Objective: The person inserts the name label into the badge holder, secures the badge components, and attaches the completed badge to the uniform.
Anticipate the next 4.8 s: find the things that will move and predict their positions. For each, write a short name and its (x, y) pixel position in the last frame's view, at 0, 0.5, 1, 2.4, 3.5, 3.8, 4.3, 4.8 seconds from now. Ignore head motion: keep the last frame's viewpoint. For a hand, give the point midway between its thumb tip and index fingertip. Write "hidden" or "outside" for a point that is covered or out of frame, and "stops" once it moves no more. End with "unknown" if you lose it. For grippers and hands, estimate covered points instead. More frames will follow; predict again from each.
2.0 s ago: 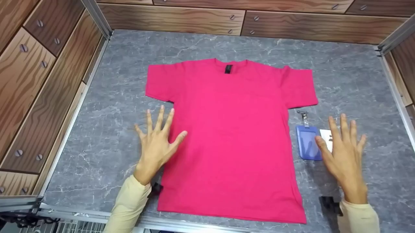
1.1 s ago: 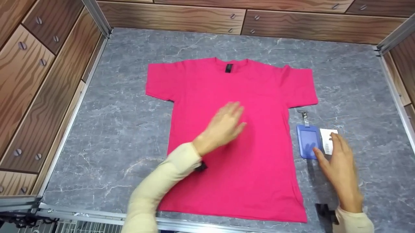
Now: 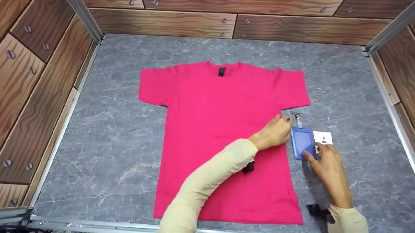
blue badge holder frame with clear window: (303, 143) (303, 143) (304, 143) (298, 136) (271, 139) (262, 138) (255, 139) (251, 137)
metal badge clip with clear strap: (298, 119) (298, 119) (298, 119) (280, 117) (244, 141) (236, 138) (234, 137) (235, 135)
left hand: (295, 129) (296, 132) (299, 134) (283, 121) (245, 146) (238, 143) stops
right hand: (313, 150) (309, 153) (309, 154) (308, 142) (281, 132) (274, 132) (268, 132) (270, 131)

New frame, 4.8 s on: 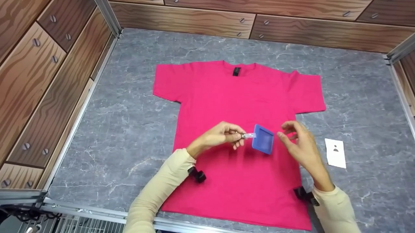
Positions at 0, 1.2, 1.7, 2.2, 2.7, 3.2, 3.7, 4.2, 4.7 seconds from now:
blue badge holder frame with clear window: (263, 139) hidden (261, 134) (264, 135) (256, 134) (250, 140) (270, 141) (273, 143) (274, 141)
metal badge clip with clear strap: (248, 135) (247, 135) (247, 137) (247, 136) (240, 126) (243, 126) (246, 120) (259, 107) (262, 106)
left hand: (249, 141) (254, 139) (254, 141) (251, 139) (242, 130) (245, 131) (251, 125) (262, 112) (258, 106)
right hand: (283, 134) (260, 139) (259, 141) (263, 140) (258, 142) (253, 144) (273, 141) (277, 144) (276, 145)

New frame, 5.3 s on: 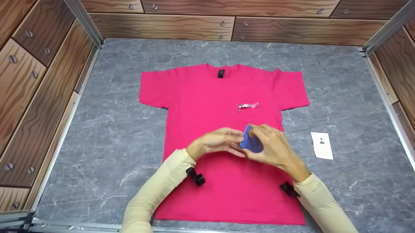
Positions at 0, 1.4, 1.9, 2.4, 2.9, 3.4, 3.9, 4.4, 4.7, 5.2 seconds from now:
blue badge holder frame with clear window: (250, 140) (247, 121) (241, 129) (243, 131) (242, 135) (242, 135) (244, 131) (235, 147) (238, 140) (235, 134)
solid blue badge holder back cover: hidden hidden (241, 129) (244, 130) (242, 135) (243, 136) (245, 131) (237, 146) (239, 140) (241, 134)
left hand: (252, 142) (231, 124) (233, 127) (235, 132) (235, 137) (236, 136) (238, 133) (240, 143) (238, 140) (232, 132)
right hand: (252, 146) (263, 129) (262, 128) (259, 137) (259, 140) (260, 140) (261, 136) (256, 136) (258, 139) (260, 137)

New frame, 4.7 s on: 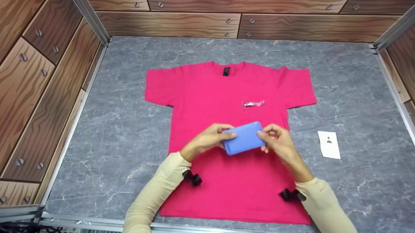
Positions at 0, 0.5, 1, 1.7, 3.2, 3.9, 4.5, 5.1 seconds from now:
blue badge holder frame with clear window: (243, 138) (240, 132) (233, 129) (223, 118) (227, 124) stops
solid blue badge holder back cover: (244, 138) (246, 132) (247, 128) (261, 118) (254, 129) stops
white printed name card: (329, 144) (329, 144) (329, 144) (329, 144) (329, 144) (329, 144) (329, 144) (322, 138)
left hand: (243, 139) (237, 130) (229, 129) (218, 117) (222, 122) (224, 122) stops
right hand: (263, 138) (265, 135) (270, 133) (284, 123) (277, 126) (303, 128) (326, 139) (327, 136)

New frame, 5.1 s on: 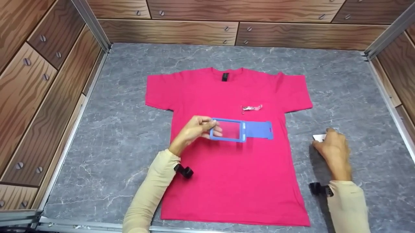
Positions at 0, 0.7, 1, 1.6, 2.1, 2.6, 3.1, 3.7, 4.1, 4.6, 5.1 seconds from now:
blue badge holder frame with clear window: (228, 130) (228, 131) (229, 130) (228, 130) (227, 129) (226, 127) (227, 129) (230, 131) (234, 132) stops
white printed name card: (320, 138) (312, 144) (292, 131) (274, 125) (271, 124) (267, 126) (255, 128) (248, 129) (239, 130) (236, 131) (233, 132)
right hand: (323, 139) (318, 134) (306, 128) (290, 131) (287, 132) (284, 133) (274, 135) (266, 136) (258, 138) (256, 139) (254, 141)

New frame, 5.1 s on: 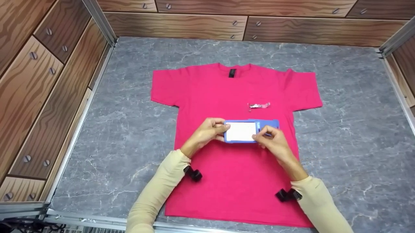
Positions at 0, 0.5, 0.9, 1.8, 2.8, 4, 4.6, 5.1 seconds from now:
blue badge holder frame with clear window: (243, 131) (230, 122) (224, 116) (227, 122) (229, 122) stops
white printed name card: (241, 131) (229, 122) (222, 116) (226, 122) (228, 122) stops
left hand: (235, 131) (225, 122) (218, 117) (222, 120) (224, 121) stops
right hand: (260, 140) (270, 136) (276, 133) (279, 134) (286, 129) (279, 129) stops

